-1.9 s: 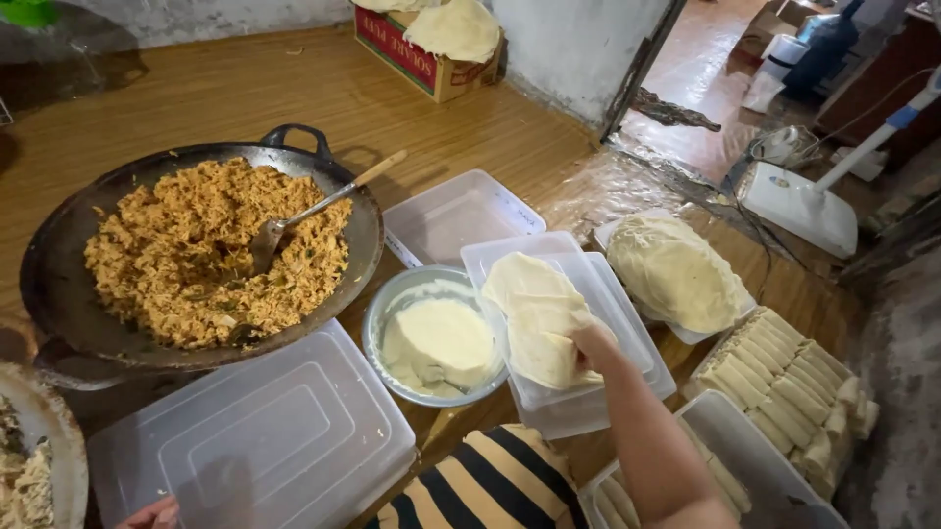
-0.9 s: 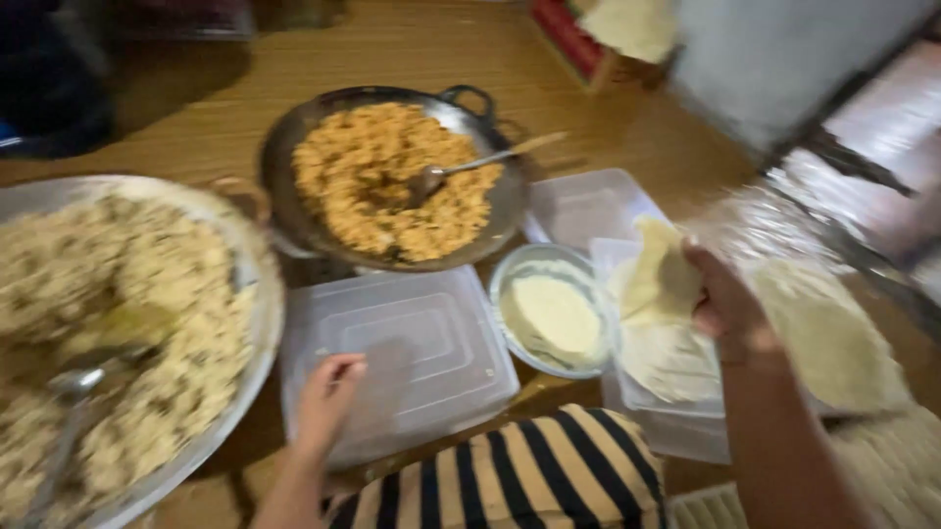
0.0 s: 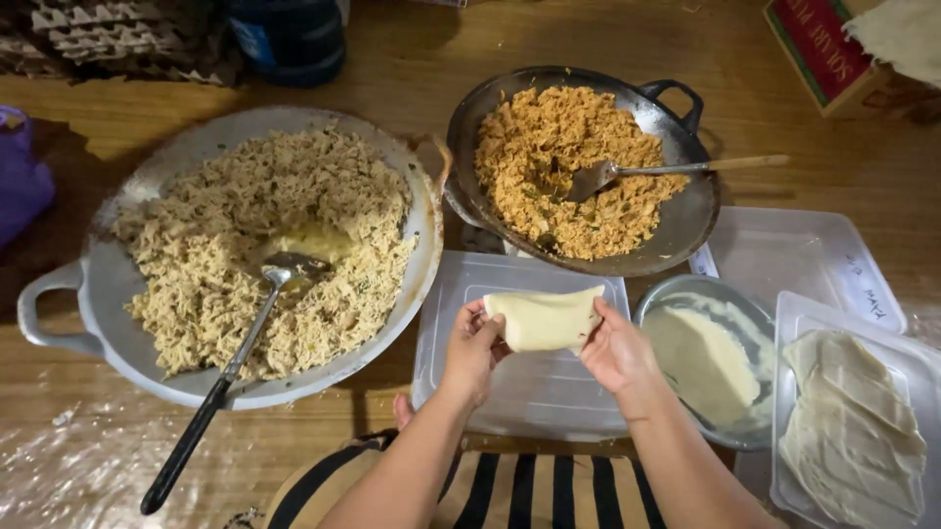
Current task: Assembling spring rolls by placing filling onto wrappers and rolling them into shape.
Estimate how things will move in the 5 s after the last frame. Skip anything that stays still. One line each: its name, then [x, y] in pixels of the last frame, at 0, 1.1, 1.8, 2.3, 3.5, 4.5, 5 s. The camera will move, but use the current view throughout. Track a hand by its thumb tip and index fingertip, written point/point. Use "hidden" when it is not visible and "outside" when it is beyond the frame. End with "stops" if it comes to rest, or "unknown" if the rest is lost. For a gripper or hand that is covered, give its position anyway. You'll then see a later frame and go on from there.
thin round spring roll wrapper: [543, 319] [527, 335] [534, 361] [532, 395] [531, 343] [536, 328] [534, 346]
left hand: [498, 320]/[491, 309] [475, 359]/[480, 352] [511, 349]/[514, 351] [496, 398]/[493, 388] [509, 402]/[507, 396] [532, 369]/[500, 353] [542, 383]/[540, 372]
right hand: [598, 301]/[582, 300] [508, 389]/[512, 371] [595, 377]/[578, 343] [565, 389]/[560, 391] [573, 388]/[567, 377] [525, 194]/[524, 196] [443, 201]/[440, 200]

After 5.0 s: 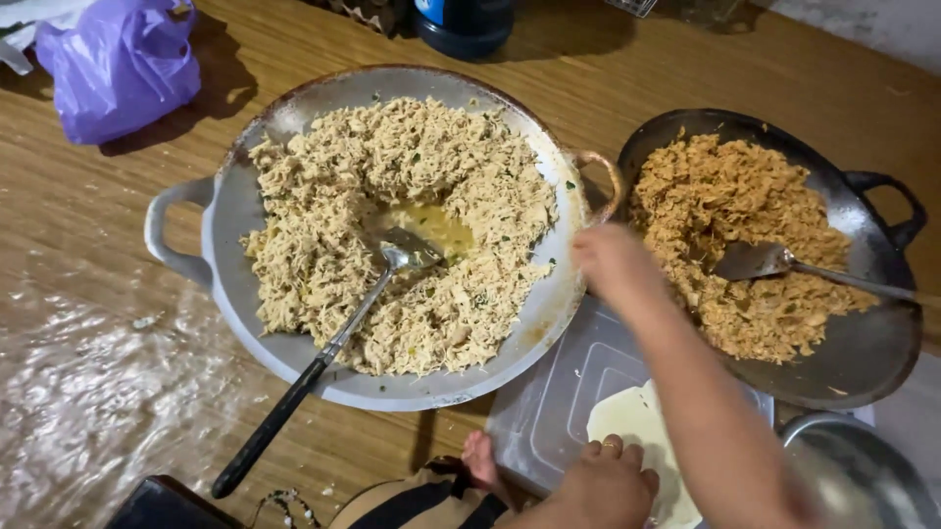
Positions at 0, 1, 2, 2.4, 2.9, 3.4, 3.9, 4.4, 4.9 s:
thin round spring roll wrapper: [641, 448] [629, 447] [643, 451] [632, 433] [627, 437] [642, 428] [626, 432] [593, 430] [595, 442]
pinch of pale shredded filling: hidden [539, 283] [618, 339] [628, 454] [635, 463] [620, 464] [606, 465] [593, 465] [602, 466]
left hand: [643, 502]/[639, 482] [638, 503]/[641, 483] [598, 445]/[593, 441] [606, 439]/[605, 429] [612, 461]/[613, 447] [612, 455]/[599, 443] [605, 485]/[605, 449] [567, 468]/[567, 432] [567, 464]/[564, 423]
right hand: [599, 248]/[591, 243] [535, 301]/[529, 294] [624, 346]/[616, 330] [641, 479]/[631, 443] [660, 458]/[659, 441] [524, 355]/[525, 335] [621, 497]/[633, 467] [669, 509]/[658, 489] [740, 506]/[727, 485]

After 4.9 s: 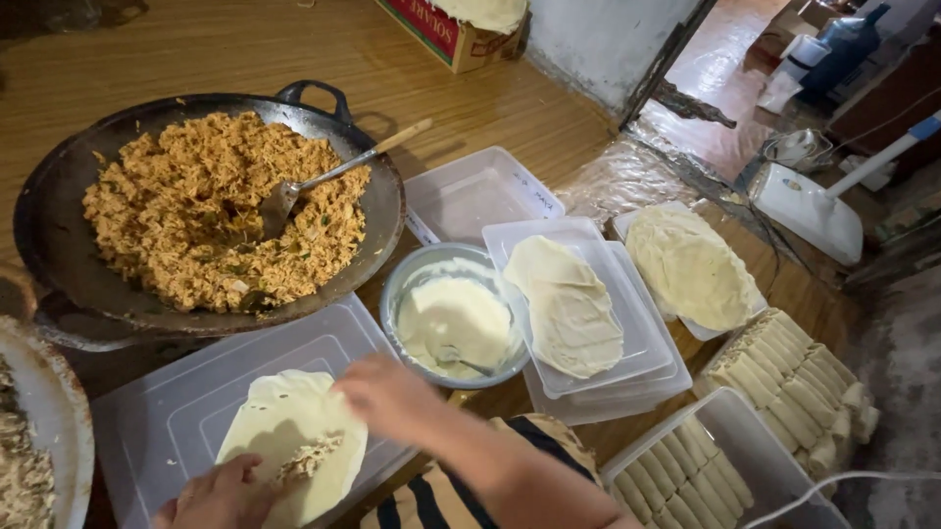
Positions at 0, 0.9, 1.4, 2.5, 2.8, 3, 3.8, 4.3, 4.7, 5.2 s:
thin round spring roll wrapper: [293, 444] [298, 447] [298, 447] [277, 446] [283, 448] [277, 451] [272, 446] [266, 429] stops
small metal spoon: [462, 360] [453, 347] [431, 358] [441, 349] [426, 356] [384, 380] [437, 369] stops
left hand: [282, 490]/[252, 463] [256, 490]/[243, 469] [248, 493]/[233, 477] outside/[252, 526] [250, 524]/[238, 526] outside outside [242, 486]/[233, 485] [231, 475]/[233, 473] [214, 517]/[222, 509]
right hand: [354, 402]/[337, 397] [478, 349]/[478, 351] [465, 361]/[454, 360] [465, 349]/[466, 353] [459, 368]/[452, 364] [431, 397]/[421, 389] [447, 371]/[467, 371] [312, 456]/[311, 451] [266, 489]/[254, 467] [257, 499]/[250, 492]

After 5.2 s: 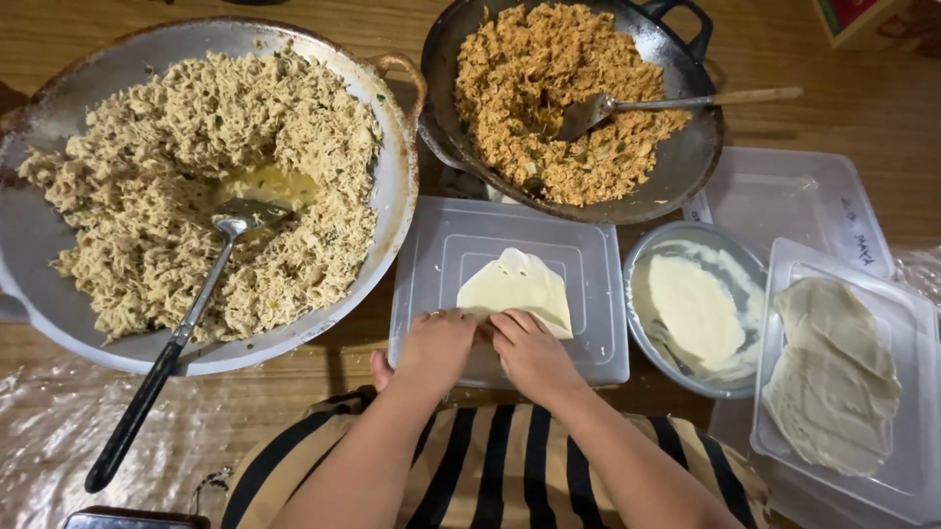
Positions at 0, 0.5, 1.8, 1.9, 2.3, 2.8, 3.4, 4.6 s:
left hand: [463, 336]/[466, 334] [505, 353]/[508, 337] [504, 341]/[506, 326] [506, 340]/[508, 321] [506, 326]/[508, 305] [507, 315]/[503, 297] [488, 328]/[486, 316] [504, 295]/[503, 282]
right hand: [499, 343]/[496, 335] [578, 358]/[576, 350] [527, 338]/[530, 324] [529, 339]/[530, 322] [537, 338]/[540, 316] [550, 293]/[551, 280] [553, 303]/[546, 294] [547, 292]/[544, 282]

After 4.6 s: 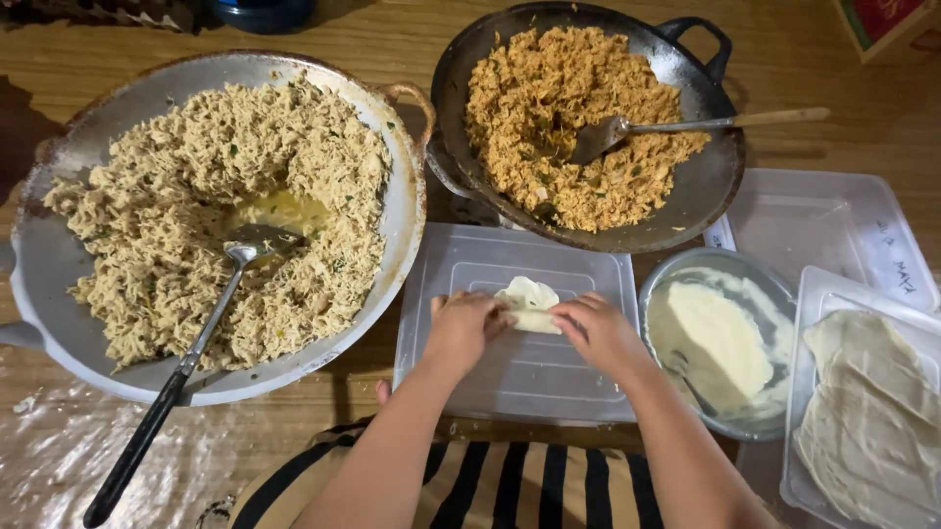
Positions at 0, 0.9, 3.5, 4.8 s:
thin round spring roll wrapper: [528, 312] [535, 315] outside hidden
thin round spring roll wrapper: [870, 441] [870, 441] [870, 441] [878, 470]
right hand: [554, 325]/[551, 315] [555, 340]/[548, 318] outside [917, 448]/outside

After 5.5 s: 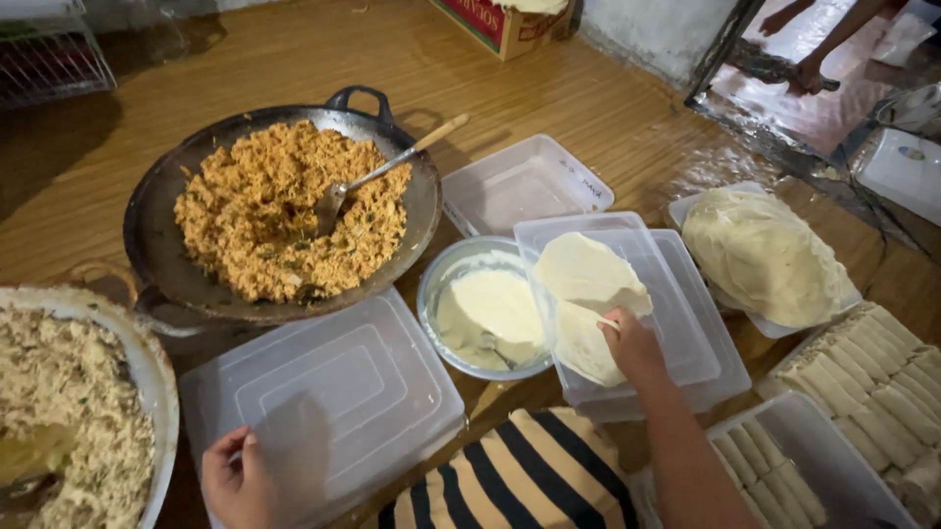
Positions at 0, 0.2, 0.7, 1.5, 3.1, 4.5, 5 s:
thin round spring roll wrapper: [593, 344] [597, 353] [397, 463] [279, 374] [382, 345] [317, 400] [307, 408]
pinch of pale shredded filling: hidden hidden hidden hidden [63, 510] [298, 426] [297, 436]
left hand: [251, 441]/[245, 436] [267, 431]/[261, 422] [342, 486]/[348, 458] [227, 436]/[231, 429] [375, 421]/[382, 400] [292, 444]/[288, 433] [293, 469]/[289, 437]
right hand: [604, 327]/[610, 322] [605, 337]/[609, 327] [406, 443]/[377, 431] [330, 380]/[323, 371] outside/[54, 509] [314, 423]/[302, 416] [304, 432]/[281, 422]

